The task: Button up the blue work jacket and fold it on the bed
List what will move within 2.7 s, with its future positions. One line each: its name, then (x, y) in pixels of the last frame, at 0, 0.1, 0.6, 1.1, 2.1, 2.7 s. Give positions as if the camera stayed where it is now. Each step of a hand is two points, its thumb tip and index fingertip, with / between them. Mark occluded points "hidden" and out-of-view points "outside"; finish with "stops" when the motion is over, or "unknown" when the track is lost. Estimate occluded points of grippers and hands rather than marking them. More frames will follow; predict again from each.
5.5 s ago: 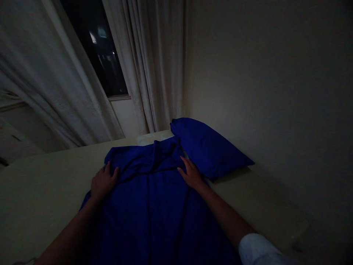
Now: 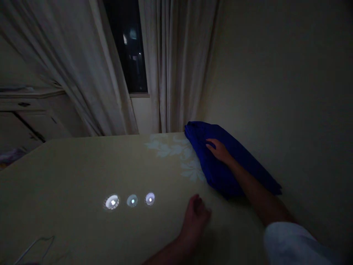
blue work jacket with reflective stripes: (214, 160) (217, 160) (222, 158) (183, 154) (109, 147) (111, 148)
blue work trousers: (256, 173) (256, 173) (266, 178) (193, 172) (52, 162) (67, 161)
left hand: (211, 207)/(201, 195) (209, 185)/(195, 180) (221, 164)/(219, 166) unknown
right hand: (208, 145)/(206, 142) (223, 156)/(222, 151) (286, 207)/(285, 202) (272, 205)/(269, 200) (138, 154)/(141, 145) (191, 204)/(187, 190)

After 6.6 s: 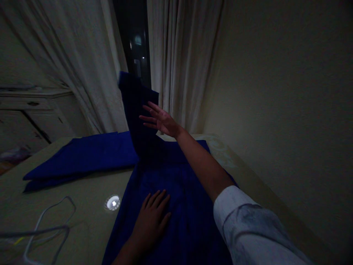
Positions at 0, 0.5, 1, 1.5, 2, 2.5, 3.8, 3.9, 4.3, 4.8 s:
blue work jacket with reflective stripes: (174, 197) (176, 199) (177, 198) (178, 197) (178, 196) (190, 206) stops
right hand: (151, 112)/(148, 106) (163, 150)/(163, 152) unknown

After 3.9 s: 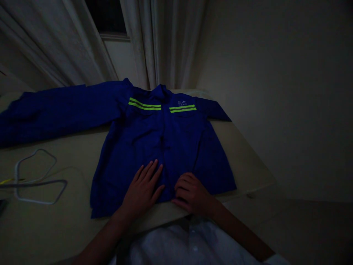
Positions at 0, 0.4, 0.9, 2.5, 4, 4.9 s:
left hand: (162, 185)/(163, 166) (163, 190)/(166, 171) (163, 199)/(168, 180) (160, 190)/(166, 181) (163, 186)/(169, 177) (160, 111)/(163, 106)
right hand: (171, 202)/(176, 197) (170, 199)/(168, 181) (159, 124)/(160, 115) (163, 105)/(163, 103) (164, 104)/(160, 103) (165, 105)/(163, 103)

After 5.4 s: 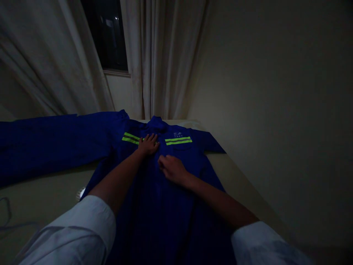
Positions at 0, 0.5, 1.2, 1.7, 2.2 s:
blue work jacket with reflective stripes: (157, 188) (158, 185) (160, 181) (160, 171) (161, 179)
left hand: (159, 142)/(157, 135) (160, 145)/(161, 138) (159, 170)/(157, 159) (160, 120)/(150, 113) (152, 137)/(151, 135)

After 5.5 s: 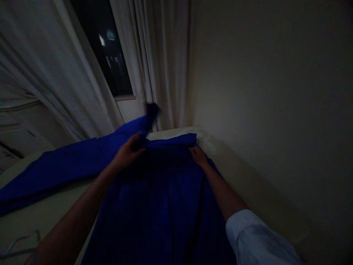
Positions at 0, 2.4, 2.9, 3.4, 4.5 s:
blue work jacket with reflective stripes: (163, 202) (166, 210) (167, 212) (164, 173) (199, 181)
right hand: (189, 147)/(189, 152) (200, 141)/(204, 133) (235, 230)/(235, 205) (239, 149)/(241, 134) (183, 212)/(181, 190)

